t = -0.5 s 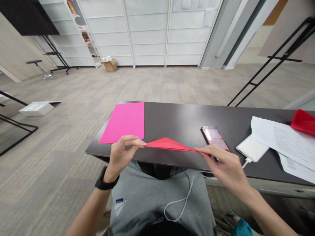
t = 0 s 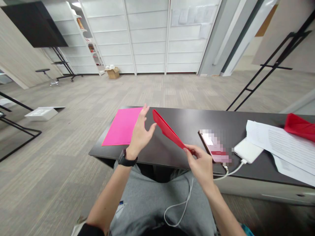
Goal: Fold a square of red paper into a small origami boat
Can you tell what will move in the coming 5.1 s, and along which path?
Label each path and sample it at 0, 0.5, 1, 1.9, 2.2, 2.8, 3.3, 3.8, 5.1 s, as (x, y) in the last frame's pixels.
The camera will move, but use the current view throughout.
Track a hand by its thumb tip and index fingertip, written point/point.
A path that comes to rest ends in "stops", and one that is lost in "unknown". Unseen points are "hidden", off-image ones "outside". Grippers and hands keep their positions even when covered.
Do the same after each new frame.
red origami paper: (167, 130) (159, 130) (160, 136) (164, 139) (165, 139) (164, 141) (165, 144) (165, 145) (167, 149)
left hand: (154, 124)/(150, 113) (165, 137)/(163, 140) (162, 137)/(159, 139) (156, 143)/(156, 140) (154, 138)/(156, 135) (152, 137)/(157, 134) (150, 141)/(159, 138) (152, 143)/(160, 140) (153, 149)/(164, 146)
right hand: (186, 149)/(182, 147) (174, 153)/(171, 153) (172, 155)/(167, 146) (174, 143)/(170, 132) (176, 136)/(172, 136) (177, 137)/(172, 134) (178, 140)/(168, 138) (178, 146)/(169, 138) (181, 149)/(169, 141)

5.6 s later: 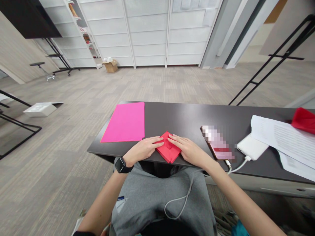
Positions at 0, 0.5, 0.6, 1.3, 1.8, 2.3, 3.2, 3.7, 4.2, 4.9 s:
red origami paper: (169, 148) (168, 148) (168, 147) (168, 147) (165, 149) (163, 146) (166, 144) (168, 144) (169, 144) (170, 147)
left hand: (154, 146)/(164, 144) (157, 149)/(166, 145) (159, 152)/(167, 149) (159, 153)/(165, 150) (159, 154)/(165, 152) (163, 167)/(168, 159) (168, 156)/(170, 148) (166, 151)/(168, 140) (166, 151)/(168, 140) (155, 154)/(160, 149)
right hand: (181, 147)/(168, 140) (180, 148)/(167, 142) (180, 149)/(168, 142) (176, 147)/(166, 140) (166, 146)/(163, 135) (166, 146)/(163, 135) (170, 137)/(163, 128) (177, 154)/(171, 140) (184, 156)/(179, 142) (186, 154)/(178, 145)

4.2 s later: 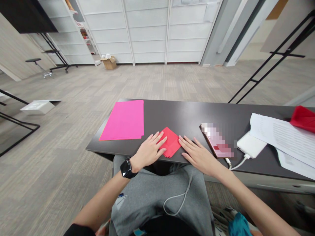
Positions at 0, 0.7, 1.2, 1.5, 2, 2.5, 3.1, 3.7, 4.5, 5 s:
red origami paper: (169, 142) (169, 145) (167, 151) (166, 147) (168, 145) (166, 146) (166, 142) (168, 141) (165, 142) (164, 141)
left hand: (165, 149)/(167, 138) (154, 152)/(160, 147) (157, 156)/(159, 149) (157, 151)/(160, 149) (160, 157)/(164, 156) (163, 155)/(166, 155) (161, 139)/(163, 136) (162, 135)/(162, 133) (162, 134)/(162, 132) (161, 133)/(160, 131)
right hand: (183, 154)/(178, 140) (185, 152)/(177, 143) (181, 153)/(177, 149) (181, 153)/(171, 146) (175, 159)/(170, 161) (171, 155)/(167, 155) (170, 133)/(168, 135) (176, 138)/(170, 131) (174, 137)/(168, 133) (171, 140)/(164, 134)

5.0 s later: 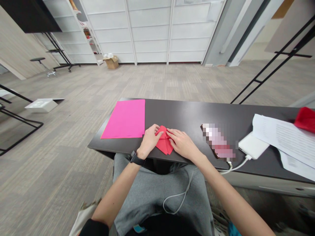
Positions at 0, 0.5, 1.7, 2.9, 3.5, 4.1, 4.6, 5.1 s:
red origami paper: (164, 140) (164, 140) (164, 139) (163, 138) (163, 138) (164, 151) (171, 134) (169, 141)
left hand: (162, 132)/(161, 130) (160, 141)/(161, 133) (159, 142)/(163, 134) (160, 147)/(163, 138) (152, 145)/(154, 138) (151, 160)/(155, 153) (159, 139)/(153, 133) (164, 152)/(164, 145)
right hand: (171, 139)/(165, 134) (172, 141)/(164, 132) (171, 142)/(161, 133) (171, 147)/(165, 135) (177, 147)/(171, 135) (179, 165)/(172, 148) (183, 128)/(179, 124) (173, 129)/(164, 127)

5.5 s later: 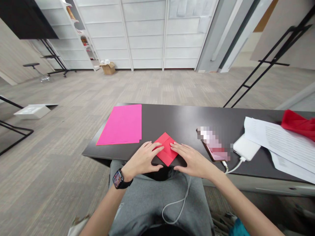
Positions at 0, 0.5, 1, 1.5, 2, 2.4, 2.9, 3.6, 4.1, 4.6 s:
red origami paper: (166, 149) (167, 154) (166, 149) (167, 147) (166, 147) (166, 148) (165, 146) (168, 149) (168, 142) (167, 143)
left hand: (160, 166)/(164, 151) (160, 166)/(164, 159) (158, 158)/(162, 156) (158, 146)/(160, 143) (158, 146)/(161, 146) (159, 148)/(162, 149) (166, 165)/(170, 152) (160, 156)/(162, 149) (161, 150)/(154, 140) (170, 147)/(167, 145)
right hand: (175, 168)/(170, 149) (176, 165)/(170, 157) (179, 157)/(171, 154) (177, 146)/(174, 144) (178, 150)/(171, 145) (177, 152)/(172, 148) (173, 159)/(168, 146) (178, 157)/(173, 153) (179, 152)/(173, 148) (172, 150)/(170, 145)

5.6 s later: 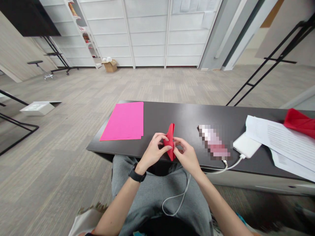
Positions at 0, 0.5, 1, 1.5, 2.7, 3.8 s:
left hand: (170, 146)/(169, 142) (168, 145)/(166, 143) (170, 150)/(170, 146) (168, 142)/(167, 140) (161, 141)/(155, 128) (166, 165)/(172, 154)
right hand: (174, 147)/(171, 140) (175, 146)/(171, 143) (176, 150)/(168, 148) (173, 151)/(169, 149) (175, 142)/(176, 135) (179, 150)/(171, 145)

